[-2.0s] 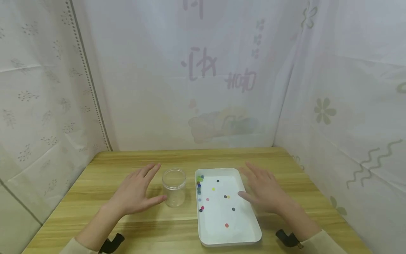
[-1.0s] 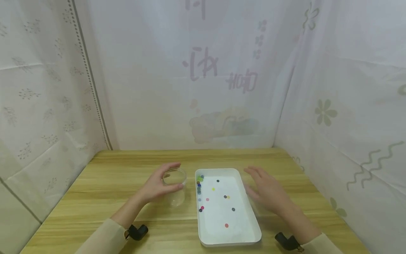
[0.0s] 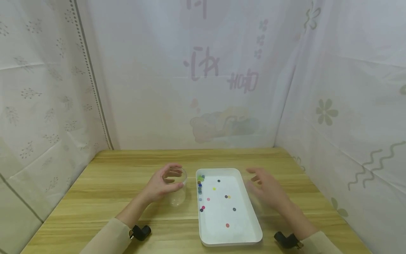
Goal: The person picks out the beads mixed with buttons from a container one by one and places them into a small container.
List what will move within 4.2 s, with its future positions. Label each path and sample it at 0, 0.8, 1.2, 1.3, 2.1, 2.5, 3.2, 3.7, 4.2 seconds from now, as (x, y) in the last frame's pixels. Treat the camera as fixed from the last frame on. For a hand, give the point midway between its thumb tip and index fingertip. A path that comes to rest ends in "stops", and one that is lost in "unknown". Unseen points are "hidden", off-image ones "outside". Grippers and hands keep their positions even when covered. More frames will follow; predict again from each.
right hand: (255, 176) (253, 170) (252, 165) (250, 163) (235, 158) (226, 159) (217, 166) (212, 171) (209, 183)

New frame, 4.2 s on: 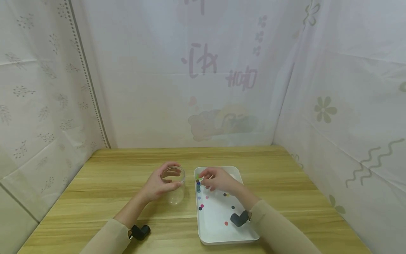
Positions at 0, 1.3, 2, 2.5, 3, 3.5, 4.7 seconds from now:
light blue glass bead: (199, 188) (199, 188) (199, 189) (199, 188) (199, 187) (200, 184) (203, 172)
right hand: (207, 182) (206, 191) (206, 192) (206, 192) (205, 190) (206, 187) (210, 175)

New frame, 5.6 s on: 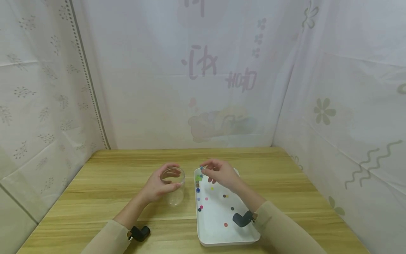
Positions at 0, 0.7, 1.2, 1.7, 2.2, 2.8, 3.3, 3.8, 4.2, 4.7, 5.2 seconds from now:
light blue glass bead: (201, 168) (199, 166) (198, 164) (192, 160) (185, 161) (176, 164) (174, 165) (178, 182) (181, 197) stops
right hand: (208, 170) (206, 168) (204, 165) (198, 162) (190, 163) (182, 165) (179, 167) (182, 161) (188, 158) (196, 157) (206, 157)

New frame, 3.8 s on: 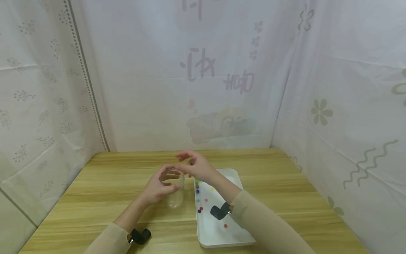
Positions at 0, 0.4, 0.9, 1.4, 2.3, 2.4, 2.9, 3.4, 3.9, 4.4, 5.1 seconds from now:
light blue glass bead: (177, 184) (181, 198) stops
right hand: (181, 162) (187, 159) (196, 158) (205, 158) (210, 159) (211, 159) (212, 163) (210, 170) (206, 179) (206, 187) (205, 191)

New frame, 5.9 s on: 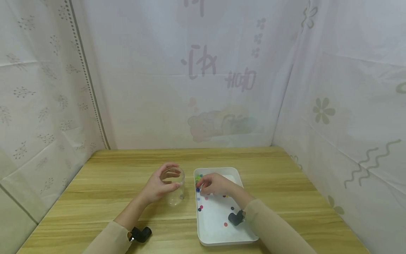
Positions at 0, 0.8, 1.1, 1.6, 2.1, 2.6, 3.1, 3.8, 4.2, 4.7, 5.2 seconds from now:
dark blue glass bead: (198, 190) (197, 190) (198, 189) (199, 187) (201, 182) (203, 176) (205, 171) (204, 165) (201, 163) (198, 162) (194, 160)
right hand: (205, 192) (204, 192) (205, 191) (205, 190) (208, 185) (210, 179) (212, 174) (211, 167) (208, 166) (205, 165) (200, 162)

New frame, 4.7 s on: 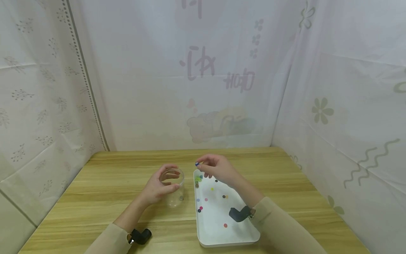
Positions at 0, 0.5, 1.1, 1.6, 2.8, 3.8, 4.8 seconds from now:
dark blue glass bead: (197, 164) (192, 162) (186, 160) (180, 162) (172, 166) (170, 195) hidden
right hand: (204, 166) (199, 164) (192, 163) (187, 164) (178, 169) (182, 162) (203, 158)

